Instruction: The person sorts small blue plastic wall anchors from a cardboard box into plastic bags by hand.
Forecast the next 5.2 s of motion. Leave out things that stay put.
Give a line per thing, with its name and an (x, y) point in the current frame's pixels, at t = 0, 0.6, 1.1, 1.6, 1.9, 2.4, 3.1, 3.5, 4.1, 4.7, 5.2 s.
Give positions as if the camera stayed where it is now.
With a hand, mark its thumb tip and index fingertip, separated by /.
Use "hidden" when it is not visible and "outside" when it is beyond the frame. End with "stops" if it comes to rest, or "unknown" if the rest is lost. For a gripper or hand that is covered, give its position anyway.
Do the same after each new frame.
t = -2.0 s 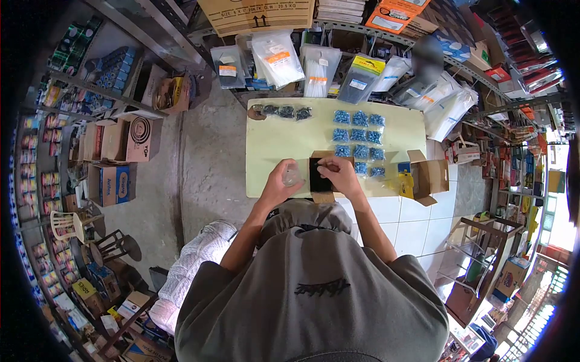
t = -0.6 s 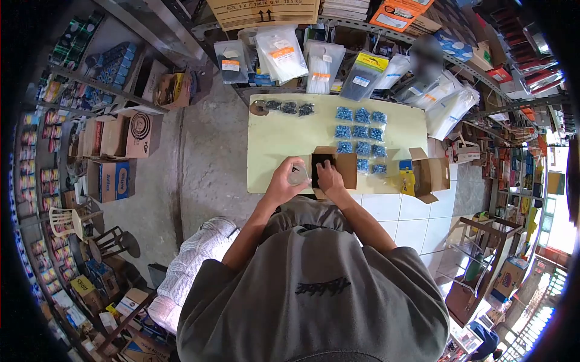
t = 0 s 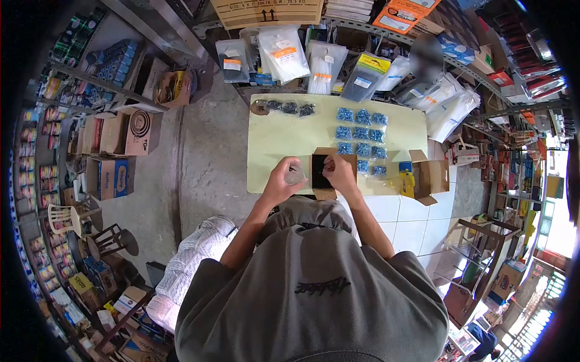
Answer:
small clear plastic bag: (294, 174) (301, 172) (296, 174) (296, 174) (300, 173) (301, 173) (299, 174) (295, 174) (294, 174) (309, 172) (306, 171)
left hand: (305, 180)/(299, 162) (312, 179)/(306, 161) (307, 180)/(302, 162) (308, 180)/(302, 163) (311, 180)/(306, 162) (312, 180)/(306, 162) (311, 181)/(305, 163) (306, 181)/(300, 163) (306, 180)/(299, 163) (321, 179)/(316, 160) (318, 177)/(313, 159)
right hand: (324, 169)/(327, 164) (323, 163)/(328, 156) (323, 167)/(323, 164) (322, 173)/(324, 166) (323, 172)/(322, 168) (329, 165)/(331, 159) (323, 163)/(320, 156) (322, 171)/(321, 167) (324, 169)/(327, 163) (326, 169)/(324, 158) (326, 163)/(325, 152)

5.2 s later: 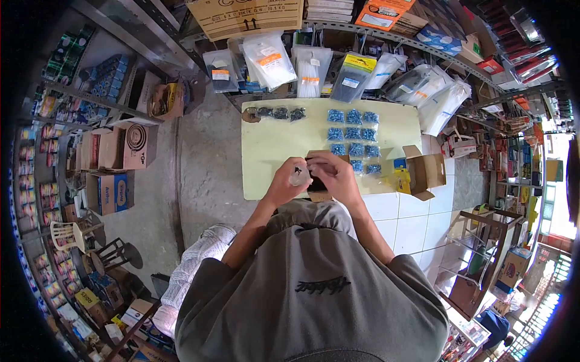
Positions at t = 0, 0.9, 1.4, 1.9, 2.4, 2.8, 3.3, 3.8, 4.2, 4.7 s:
small clear plastic bag: (298, 176) (290, 178) (296, 177) (291, 174) (285, 176) (289, 174) (291, 174) (287, 174) (296, 174) (303, 171)
left hand: (310, 180)/(304, 162) (301, 183)/(294, 166) (306, 182)/(301, 164) (303, 181)/(297, 162) (298, 180)/(290, 164) (301, 180)/(294, 162) (304, 179)/(297, 163) (299, 179)/(292, 163) (306, 180)/(300, 163) (313, 178)/(307, 160)
right hand: (316, 166)/(314, 155) (317, 170)/(318, 170) (311, 174)/(310, 165) (318, 170)/(318, 165) (315, 175)/(313, 169) (315, 177)/(314, 169) (316, 176)/(314, 170) (316, 173)/(315, 169) (320, 165)/(324, 162) (315, 168)/(317, 161)

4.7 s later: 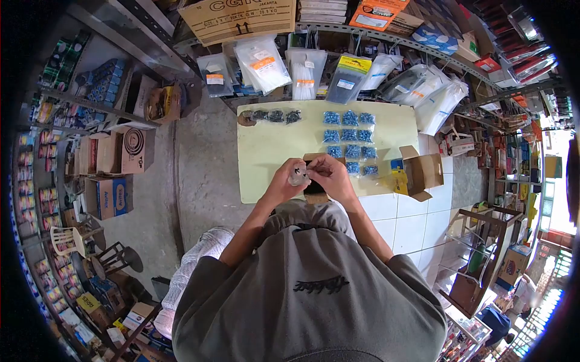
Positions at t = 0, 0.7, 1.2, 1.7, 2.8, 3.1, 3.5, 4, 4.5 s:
small clear plastic bag: (298, 175) (288, 177) (286, 180) (286, 179) (291, 184) (288, 187) (284, 189) (284, 187) (296, 184)
left hand: (309, 182)/(303, 164) (299, 183)/(292, 165) (298, 186)/(291, 169) (298, 185)/(290, 168) (304, 191)/(296, 173) (301, 193)/(293, 175) (296, 195)/(287, 178) (296, 193)/(288, 176) (307, 191)/(301, 173)
right hand: (310, 172)/(312, 165) (315, 175)/(313, 169) (309, 178)/(306, 175) (313, 176)/(311, 172) (320, 174)/(317, 167) (309, 179)/(306, 176) (308, 178)/(308, 176) (312, 176)/(314, 171) (323, 169)/(325, 165)

